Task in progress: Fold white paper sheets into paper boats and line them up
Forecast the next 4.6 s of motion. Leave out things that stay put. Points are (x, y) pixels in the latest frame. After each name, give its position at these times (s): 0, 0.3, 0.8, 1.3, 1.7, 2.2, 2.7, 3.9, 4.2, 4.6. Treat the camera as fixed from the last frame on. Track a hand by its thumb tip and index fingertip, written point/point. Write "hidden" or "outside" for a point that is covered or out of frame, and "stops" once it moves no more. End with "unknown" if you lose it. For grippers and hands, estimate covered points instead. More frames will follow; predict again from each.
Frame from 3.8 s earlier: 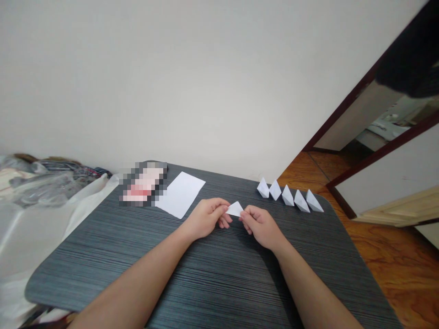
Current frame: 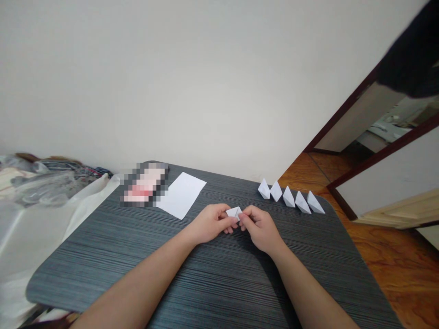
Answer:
white folded paper boat: (234, 214) (234, 216) (233, 222) (233, 223) (236, 213) (233, 211) (233, 207) (235, 215) stops
left hand: (237, 220)/(238, 222) (236, 221)/(236, 230) (235, 216)/(235, 223) (233, 215)/(234, 224) (226, 202)/(227, 206) (228, 203)/(230, 206) (223, 198)/(222, 202) (234, 218)/(236, 220) (234, 217)/(235, 225) (234, 216)/(233, 226)
right hand: (241, 216)/(242, 224) (239, 217)/(240, 223) (236, 219)/(241, 228) (237, 217)/(239, 223) (246, 209)/(245, 213) (246, 209)/(244, 212) (248, 208)/(245, 207) (242, 214)/(240, 219) (241, 214)/(238, 220) (239, 215)/(239, 223)

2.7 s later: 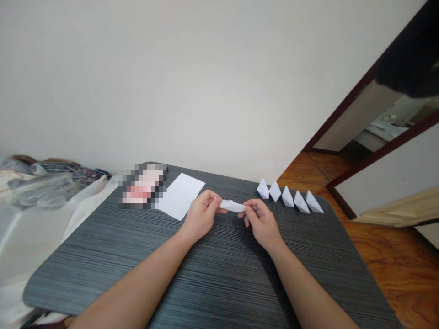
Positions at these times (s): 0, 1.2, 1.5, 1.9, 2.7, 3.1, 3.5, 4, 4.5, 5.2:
white folded paper boat: (233, 207) (234, 214) (237, 213) (237, 212) (236, 212) (236, 212) (236, 211) (237, 211) (238, 213) (235, 217)
left hand: (222, 198)/(221, 201) (234, 217)/(236, 220) (234, 216)/(235, 224) (233, 216)/(233, 226) (233, 220)/(234, 228) (233, 219)/(234, 227) (233, 217)/(233, 226) (232, 215)/(232, 223) (235, 220)/(235, 226) (234, 219)/(234, 226)
right hand: (247, 207)/(244, 206) (242, 214)/(240, 219) (241, 213)/(238, 219) (239, 215)/(239, 223) (240, 214)/(241, 223) (241, 213)/(242, 222) (243, 211)/(243, 221) (244, 209)/(244, 217) (238, 219)/(235, 224) (237, 218)/(238, 225)

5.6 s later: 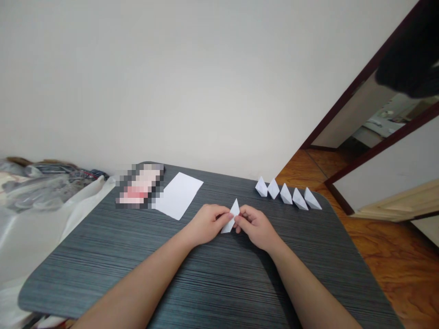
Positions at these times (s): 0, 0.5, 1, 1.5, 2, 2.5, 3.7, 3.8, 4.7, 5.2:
white folded paper boat: (232, 217) (232, 213) (233, 215) (231, 213) (230, 212) (231, 212) (228, 210) stops
left hand: (232, 215)/(231, 226) (227, 210)/(234, 210) (228, 214)/(232, 218) (227, 210)/(229, 217) (227, 210)/(229, 218) (227, 210)/(227, 218) (226, 213)/(230, 217) (226, 213)/(230, 217) (227, 216)/(230, 217) (224, 206)/(232, 211)
right hand: (235, 218)/(235, 221) (239, 212)/(236, 216) (239, 214)/(236, 218) (237, 215)/(233, 215) (238, 215)/(233, 215) (238, 214)/(233, 215) (238, 213)/(234, 212) (238, 213)/(234, 212) (237, 215)/(232, 214) (238, 215)/(234, 216)

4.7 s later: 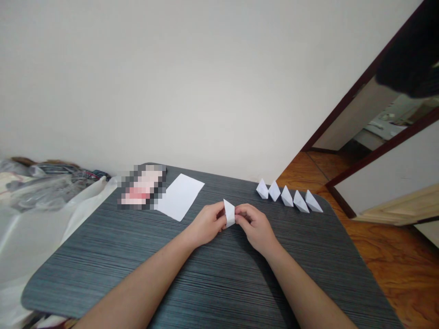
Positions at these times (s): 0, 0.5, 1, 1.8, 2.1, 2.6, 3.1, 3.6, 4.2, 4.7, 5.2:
white folded paper boat: (229, 213) (230, 210) (231, 212) (333, 229) (329, 231) (331, 233) (327, 232) stops
white paper sheet: (180, 196) (180, 196) (180, 196) (180, 196) (180, 196) (180, 196) (180, 196) (180, 194) (176, 192) (189, 174) (231, 205)
left hand: (228, 218)/(231, 219) (225, 208)/(233, 213) (226, 210)/(233, 203) (227, 214)/(228, 215) (227, 213)/(228, 216) (227, 214)/(228, 216) (203, 198)/(202, 191) (192, 197)/(190, 196) (189, 190)/(186, 194) (185, 182)/(184, 182) (222, 200)/(222, 198)
right hand: (238, 217)/(233, 216) (239, 217)/(235, 218) (244, 217)/(236, 215) (348, 250)/(344, 245) (341, 250)/(338, 246) (336, 249)/(341, 245) (282, 249)/(277, 233) (225, 224)/(223, 204) unknown

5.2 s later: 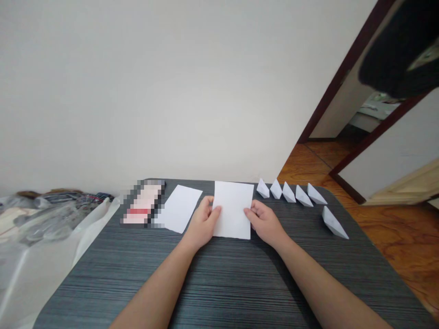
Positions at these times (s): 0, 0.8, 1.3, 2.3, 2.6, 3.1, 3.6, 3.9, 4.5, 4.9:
white paper sheet: (233, 210) (235, 217) (238, 211) (237, 211) (242, 229) (245, 235) (247, 242) (247, 237) (240, 230) (242, 233)
left hand: (221, 207)/(221, 204) (224, 210)/(221, 198) (226, 210)/(227, 210) (225, 210)/(224, 217) (232, 221)/(228, 231) (234, 223)/(227, 237) (235, 227)/(227, 239) (234, 221)/(234, 229) (230, 214)/(231, 218) (230, 216)/(231, 222)
right hand: (246, 211)/(243, 211) (256, 205)/(249, 196) (250, 208)/(249, 198) (250, 208)/(249, 196) (243, 217)/(239, 203) (239, 221)/(238, 221) (240, 224)/(236, 223) (243, 216)/(243, 220) (245, 212)/(245, 213) (246, 212)/(244, 213)

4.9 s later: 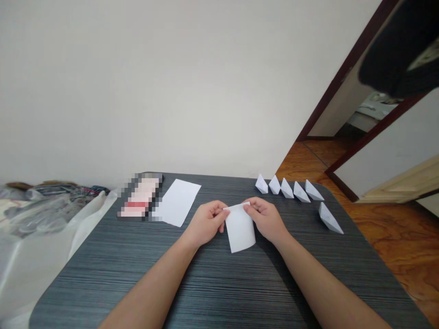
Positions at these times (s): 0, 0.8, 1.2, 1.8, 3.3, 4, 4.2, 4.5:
white paper sheet: (240, 228) (236, 226) (234, 221) (232, 216) (228, 203) (236, 214) (237, 218) (234, 214)
left hand: (230, 210)/(230, 216) (227, 208)/(227, 211) (226, 207)/(224, 219) (222, 204)/(223, 211) (221, 202)/(222, 209) (230, 211)/(229, 217) (231, 213)/(228, 221) (228, 209)/(227, 216)
right hand: (245, 206)/(243, 207) (245, 207)/(247, 218) (246, 207)/(246, 217) (240, 212)/(240, 222) (236, 217)/(236, 226) (247, 204)/(246, 215) (252, 201)/(247, 210) (245, 206)/(240, 207)

